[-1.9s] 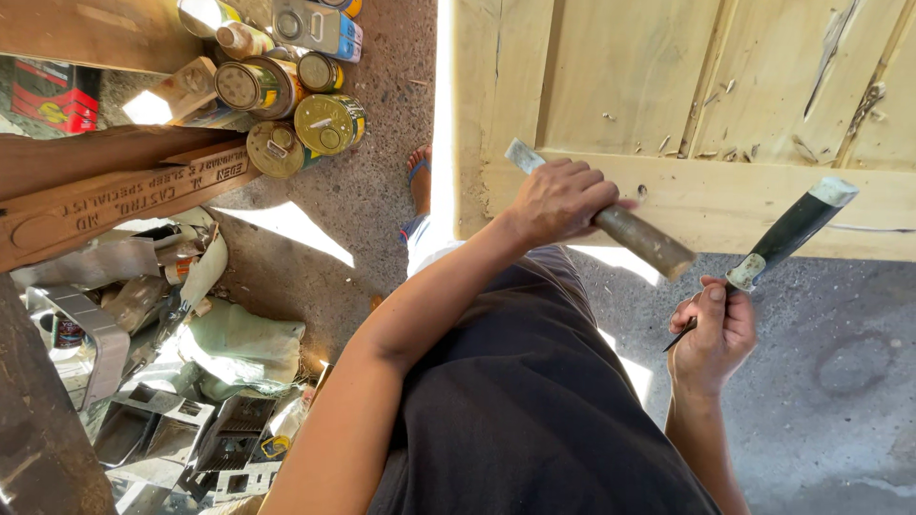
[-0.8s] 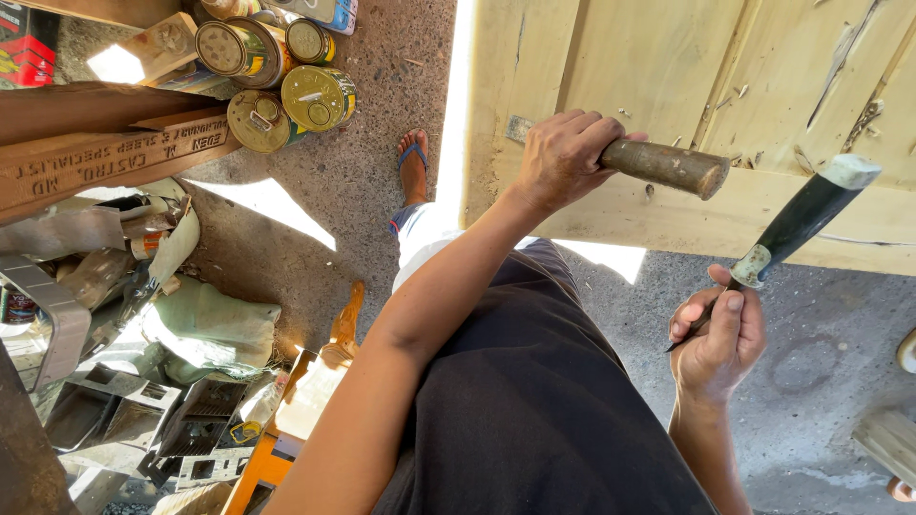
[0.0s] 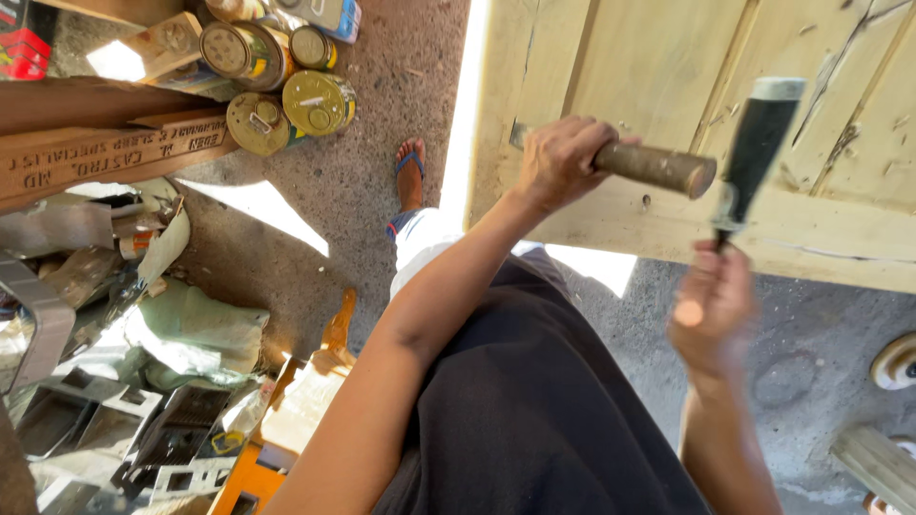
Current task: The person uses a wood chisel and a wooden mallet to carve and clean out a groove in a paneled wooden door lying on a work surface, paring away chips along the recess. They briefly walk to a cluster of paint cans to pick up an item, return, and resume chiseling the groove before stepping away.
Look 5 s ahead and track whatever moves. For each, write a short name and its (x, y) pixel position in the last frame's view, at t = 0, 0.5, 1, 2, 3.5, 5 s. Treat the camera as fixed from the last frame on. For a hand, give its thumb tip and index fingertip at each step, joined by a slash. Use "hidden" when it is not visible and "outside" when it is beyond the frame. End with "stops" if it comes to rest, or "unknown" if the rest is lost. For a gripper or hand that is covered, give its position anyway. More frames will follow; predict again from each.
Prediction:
wide chisel with brown wooden handle: (615, 157) (581, 253) (571, 206) (600, 20) (597, 60) outside
narrow chisel with black handle and pale cap: (736, 200) (867, 254) (859, 70) (832, 110) stops
left hand: (638, 145)/(609, 146) (608, 236)/(599, 228) (569, 234)/(554, 203) (465, 174)/(452, 143) (465, 178)/(456, 149) (464, 183)/(456, 154)
right hand: (765, 280)/(733, 289) (780, 266)/(764, 265) (671, 180)/(715, 131) (642, 12)/outside (598, 88)/(565, 78) (600, 13)/(564, 12)

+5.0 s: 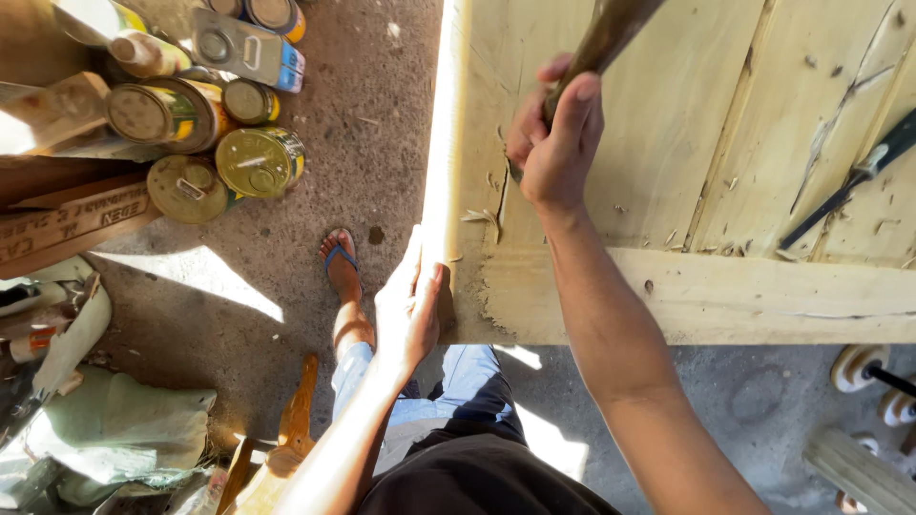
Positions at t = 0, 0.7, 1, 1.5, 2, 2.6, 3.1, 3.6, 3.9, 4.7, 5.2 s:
wide chisel with brown wooden handle: (584, 72) (263, 251) (273, 90) (444, 5) (478, 29) (365, 57) (243, 183) (445, 71) (502, 86) (359, 179) (484, 119)
left hand: (435, 272)/(424, 237) (353, 269)/(360, 223) (342, 157)/(314, 85) outside/(463, 27) outside/(481, 49) (357, 101)/(432, 96) (249, 237)/(354, 189) (403, 62)/(460, 89) (482, 64)/(494, 95) (276, 186)/(376, 176) (472, 135)/(483, 151)
right hand: (591, 96)/(543, 87) (492, 213)/(489, 158) (459, 395)/(455, 348) (598, 290)/(622, 266) (603, 288)/(628, 265) (601, 284)/(627, 259) (544, 214)/(552, 176) (609, 326)/(622, 297) (603, 312)/(622, 290) (604, 303)/(619, 283) (600, 304)/(615, 282)

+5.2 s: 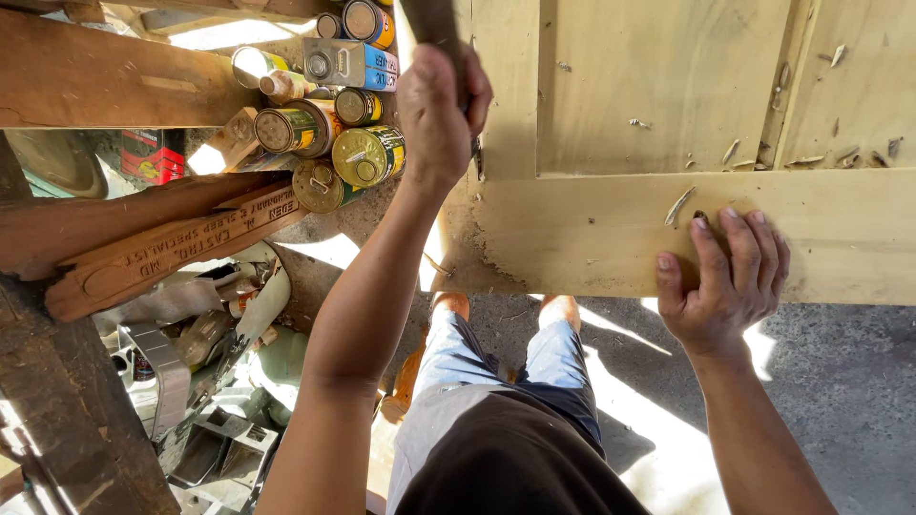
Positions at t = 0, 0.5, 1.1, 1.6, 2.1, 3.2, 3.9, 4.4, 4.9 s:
wide chisel with brown wooden handle: (444, 50) (347, 134) (381, 246) (739, 104) outside outside (589, 42) (766, 129) (698, 162)
left hand: (413, 66)/(469, 88) (314, 156)/(393, 149) (400, 266)/(431, 270) (390, 86)/(367, 39) (469, 217)/(452, 178) (473, 210)/(458, 173) (470, 212)/(444, 169) (403, 212)/(359, 170) (463, 334)/(474, 317)
right hand: (665, 253)/(694, 226) (666, 248)/(694, 224) (470, 285)/(489, 204) (703, 152)/(780, 82) outside outside (672, 37)/(621, 24) (749, 157)/(770, 118) (726, 252)/(743, 220)

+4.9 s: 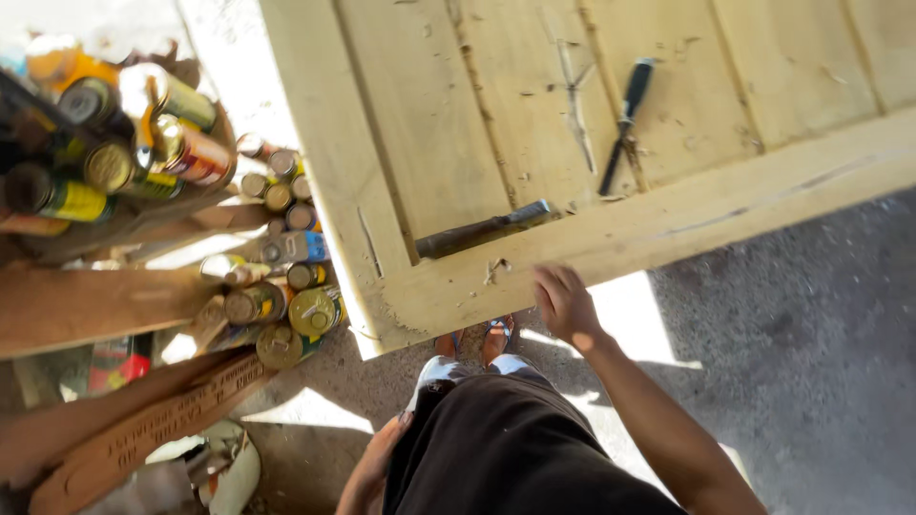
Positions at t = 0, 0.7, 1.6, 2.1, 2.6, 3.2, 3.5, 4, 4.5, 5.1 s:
left hand: (409, 411)/(418, 402) (434, 399)/(436, 401) (496, 491)/(491, 486) outside/(468, 496) (487, 432)/(494, 433) (418, 323)/(408, 280) (352, 233)/(325, 205) (498, 311)/(492, 290) (345, 358)/(325, 339) (430, 399)/(448, 408)
right hand: (535, 289)/(534, 269) (594, 442)/(589, 444) outside/(734, 504) (703, 480)/(698, 473) (647, 414)/(640, 414) (599, 405)/(601, 400) (596, 427)/(598, 426) (594, 397)/(600, 385) (603, 445)/(605, 454) (621, 391)/(617, 389)

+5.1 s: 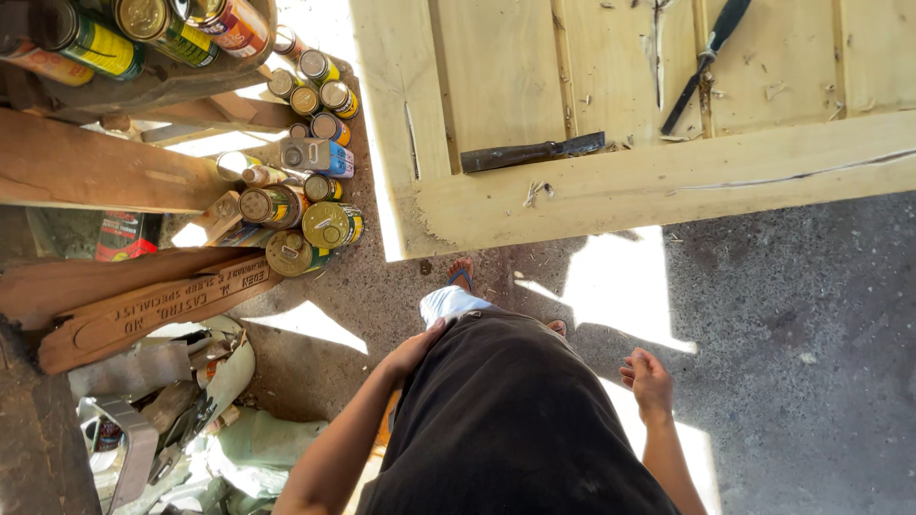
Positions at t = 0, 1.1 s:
left hand: (444, 317)/(458, 331) (564, 298)/(565, 286)
right hand: (634, 341)/(628, 340) (595, 349)/(594, 344)

